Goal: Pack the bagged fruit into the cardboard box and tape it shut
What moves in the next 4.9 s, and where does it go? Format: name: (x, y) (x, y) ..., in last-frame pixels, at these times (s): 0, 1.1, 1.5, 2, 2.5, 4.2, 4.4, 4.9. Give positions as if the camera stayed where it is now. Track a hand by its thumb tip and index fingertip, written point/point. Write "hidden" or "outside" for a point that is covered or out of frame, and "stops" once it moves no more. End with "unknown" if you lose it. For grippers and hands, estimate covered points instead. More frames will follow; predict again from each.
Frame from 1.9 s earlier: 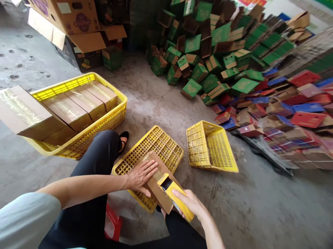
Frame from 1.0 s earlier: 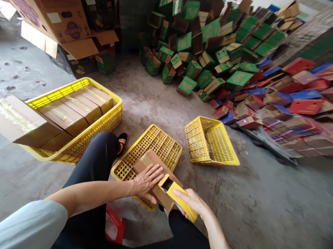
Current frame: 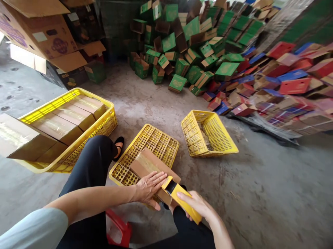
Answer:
brown cardboard box: (155, 177) (156, 179) (155, 179) (156, 178) (156, 179) (149, 188) (149, 197) (131, 200)
yellow tape dispenser: (182, 199) (196, 212) (201, 217) (202, 220) (209, 227) (204, 239) (192, 237) (163, 213)
left hand: (159, 209)/(167, 179) (162, 220)/(175, 191) (162, 220)/(175, 192) (165, 228)/(179, 197) (164, 228)/(178, 199) (138, 157)/(138, 163) (141, 165)/(142, 167) (118, 212)/(143, 183)
right hand: (178, 191)/(181, 200) (191, 208)/(196, 216) (197, 213)/(199, 221) (199, 215)/(198, 223) (205, 222)/(203, 230) (191, 222)/(203, 242) (180, 225)/outside (154, 197)/(165, 222)

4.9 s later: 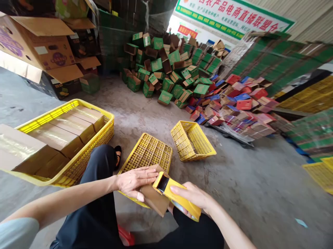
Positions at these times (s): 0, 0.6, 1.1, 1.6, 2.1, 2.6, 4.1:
brown cardboard box: (152, 190) (156, 189) (159, 188) (156, 185) (161, 189) (160, 186) (149, 185)
yellow tape dispenser: (177, 196) (184, 206) (181, 203) (188, 216) (189, 217) (189, 220) (178, 216)
left hand: (144, 201)/(160, 177) (147, 194)/(156, 182) (149, 204)/(165, 182) (145, 193)/(159, 181) (154, 214)/(171, 190) (155, 206)/(170, 189) (152, 169)/(149, 175)
right hand: (169, 185)/(178, 202) (179, 197)/(183, 208) (176, 195)/(181, 208) (186, 207)/(187, 217) (186, 208)/(186, 218) (191, 213)/(189, 222) (174, 207)/(177, 217)

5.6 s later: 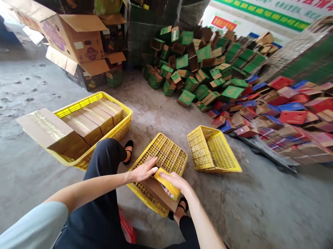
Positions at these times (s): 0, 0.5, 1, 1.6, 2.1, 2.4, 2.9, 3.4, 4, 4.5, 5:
yellow tape dispenser: hidden (164, 181) (168, 184) (167, 186) (173, 190) (173, 191) (176, 194) (174, 193) (179, 198) (185, 204) (185, 205)
left hand: (156, 168)/(157, 159) (147, 185)/(153, 164) (145, 186)/(153, 168) (147, 195)/(156, 171) (150, 199)/(158, 174) (152, 199)/(161, 175) (153, 199)/(161, 176) (155, 198)/(161, 177) (157, 207)/(166, 182) (156, 211)/(166, 183) (161, 214)/(171, 187)

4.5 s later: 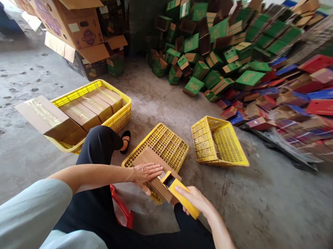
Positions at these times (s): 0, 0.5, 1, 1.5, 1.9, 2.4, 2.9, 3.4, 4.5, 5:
yellow tape dispenser: (180, 194) (180, 195) (187, 201) (194, 208) (191, 209) (198, 216) (199, 217) (208, 228) (197, 218) (195, 217)
left hand: (150, 198)/(163, 172) (155, 202)/(167, 176) (158, 207)/(170, 181) (158, 207)/(170, 182) (163, 214)/(175, 187) (164, 216)/(175, 189) (168, 218)/(180, 192) (168, 220)/(180, 196) (167, 192)/(172, 174) (150, 148)/(144, 157)
right hand: (175, 186)/(181, 198) (176, 188)/(179, 199) (181, 192)/(186, 206) (186, 198)/(191, 211) (186, 199)/(190, 212) (193, 206)/(198, 221) (192, 206)/(196, 219) (200, 215)/(207, 232) (189, 205)/(194, 222) (186, 204)/(193, 218)

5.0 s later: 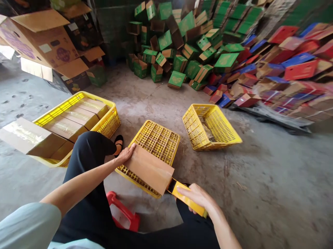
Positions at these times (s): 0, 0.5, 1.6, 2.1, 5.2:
brown cardboard box: (148, 169) hidden (139, 168) (139, 168) (143, 172)
yellow tape dispenser: (187, 197) (198, 209) (159, 181) (168, 186) (151, 170)
right hand: (177, 188)/(186, 198) (185, 195)/(201, 210) (154, 174)/(163, 187) (160, 179)/(169, 191) (147, 162)/(149, 174)

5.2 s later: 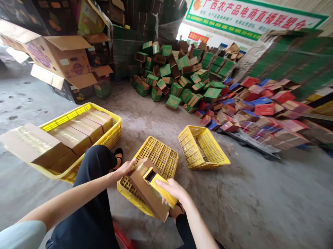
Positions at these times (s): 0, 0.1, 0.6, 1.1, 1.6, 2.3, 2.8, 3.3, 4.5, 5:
yellow tape dispenser: (160, 187) (153, 181) (154, 180) (154, 180) (162, 187) (162, 187) (163, 188) (167, 193) (170, 196) (171, 197)
left hand: (138, 157)/(140, 166) (138, 158)/(139, 160) (136, 189)/(145, 168) (137, 189)/(146, 169) (136, 187)/(146, 169) (138, 198)/(150, 175) (138, 197)/(151, 175) (140, 201)/(153, 179) (142, 200)/(154, 180) (146, 207)/(158, 184)
right hand: (157, 179)/(159, 191) (150, 176)/(153, 187) (149, 173)/(154, 185) (150, 173)/(153, 183) (156, 179)/(159, 191) (158, 180)/(162, 191) (159, 181)/(162, 192) (162, 185)/(165, 196) (166, 189)/(170, 201) (166, 189)/(170, 202)

